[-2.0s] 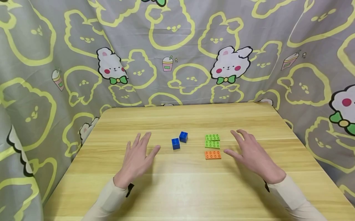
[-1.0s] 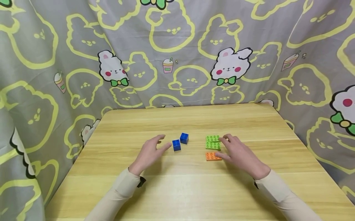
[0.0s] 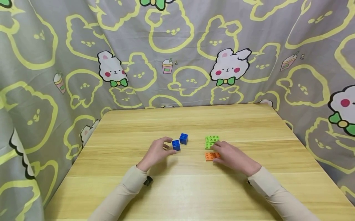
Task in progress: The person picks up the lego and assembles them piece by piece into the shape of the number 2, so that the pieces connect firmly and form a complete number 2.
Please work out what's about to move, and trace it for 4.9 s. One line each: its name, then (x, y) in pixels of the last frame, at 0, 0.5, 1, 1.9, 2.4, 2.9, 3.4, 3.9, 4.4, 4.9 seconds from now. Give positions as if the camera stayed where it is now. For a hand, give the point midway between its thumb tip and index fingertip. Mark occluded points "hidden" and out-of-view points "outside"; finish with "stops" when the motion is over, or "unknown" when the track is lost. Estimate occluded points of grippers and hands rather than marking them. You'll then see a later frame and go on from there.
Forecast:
blue square lego brick: (176, 145) (176, 145) (176, 145) (177, 147) (180, 149) (186, 151) (190, 153) (191, 155) stops
orange lego plate: (212, 157) (212, 157) (212, 157) (206, 158) (202, 158) (198, 158) stops
left hand: (174, 146) (175, 145) (176, 146) (176, 147) (180, 149) (185, 151) (190, 154) (191, 156) stops
right hand: (212, 156) (211, 159) (212, 159) (206, 160) (202, 158) (199, 159) stops

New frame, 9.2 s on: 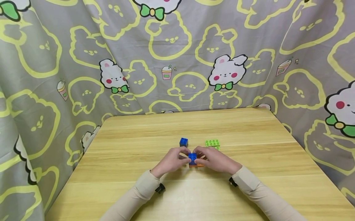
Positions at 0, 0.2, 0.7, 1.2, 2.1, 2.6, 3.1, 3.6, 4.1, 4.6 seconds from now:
right hand: (193, 160) (194, 160) (194, 160) (194, 160) (194, 160) (194, 160) (194, 161) (194, 161) (198, 155) (205, 149)

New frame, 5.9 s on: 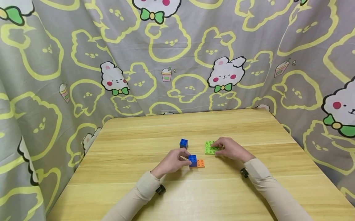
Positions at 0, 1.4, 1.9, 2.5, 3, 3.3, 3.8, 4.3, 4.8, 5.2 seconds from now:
green lego plate: (212, 150) (211, 150) (209, 147) (205, 147) (200, 149) (198, 150) (197, 151) (196, 154) stops
left hand: (192, 161) (192, 161) (191, 157) (190, 151) (191, 151) (191, 152) (192, 153) (191, 156) stops
right hand: (214, 151) (214, 151) (212, 149) (207, 148) (203, 151) (201, 152) (199, 154) (198, 157) stops

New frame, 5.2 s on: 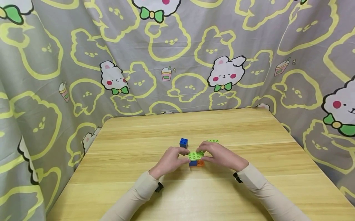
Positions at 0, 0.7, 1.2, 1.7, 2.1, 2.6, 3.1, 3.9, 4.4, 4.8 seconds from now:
right hand: (199, 158) (199, 159) (199, 159) (199, 160) (199, 160) (199, 159) (199, 159) (199, 160) (198, 160) (198, 150)

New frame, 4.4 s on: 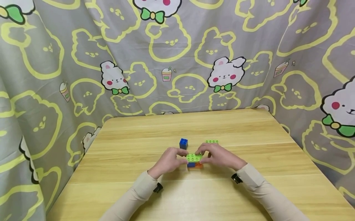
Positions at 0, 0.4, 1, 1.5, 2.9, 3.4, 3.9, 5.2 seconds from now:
blue square lego brick: (184, 144) (184, 144) (184, 144) (184, 144) (184, 143) (188, 141) (194, 139) (199, 149)
right hand: (198, 160) (198, 150) (193, 137) (188, 137) (184, 142) (187, 139) (194, 136) (199, 147)

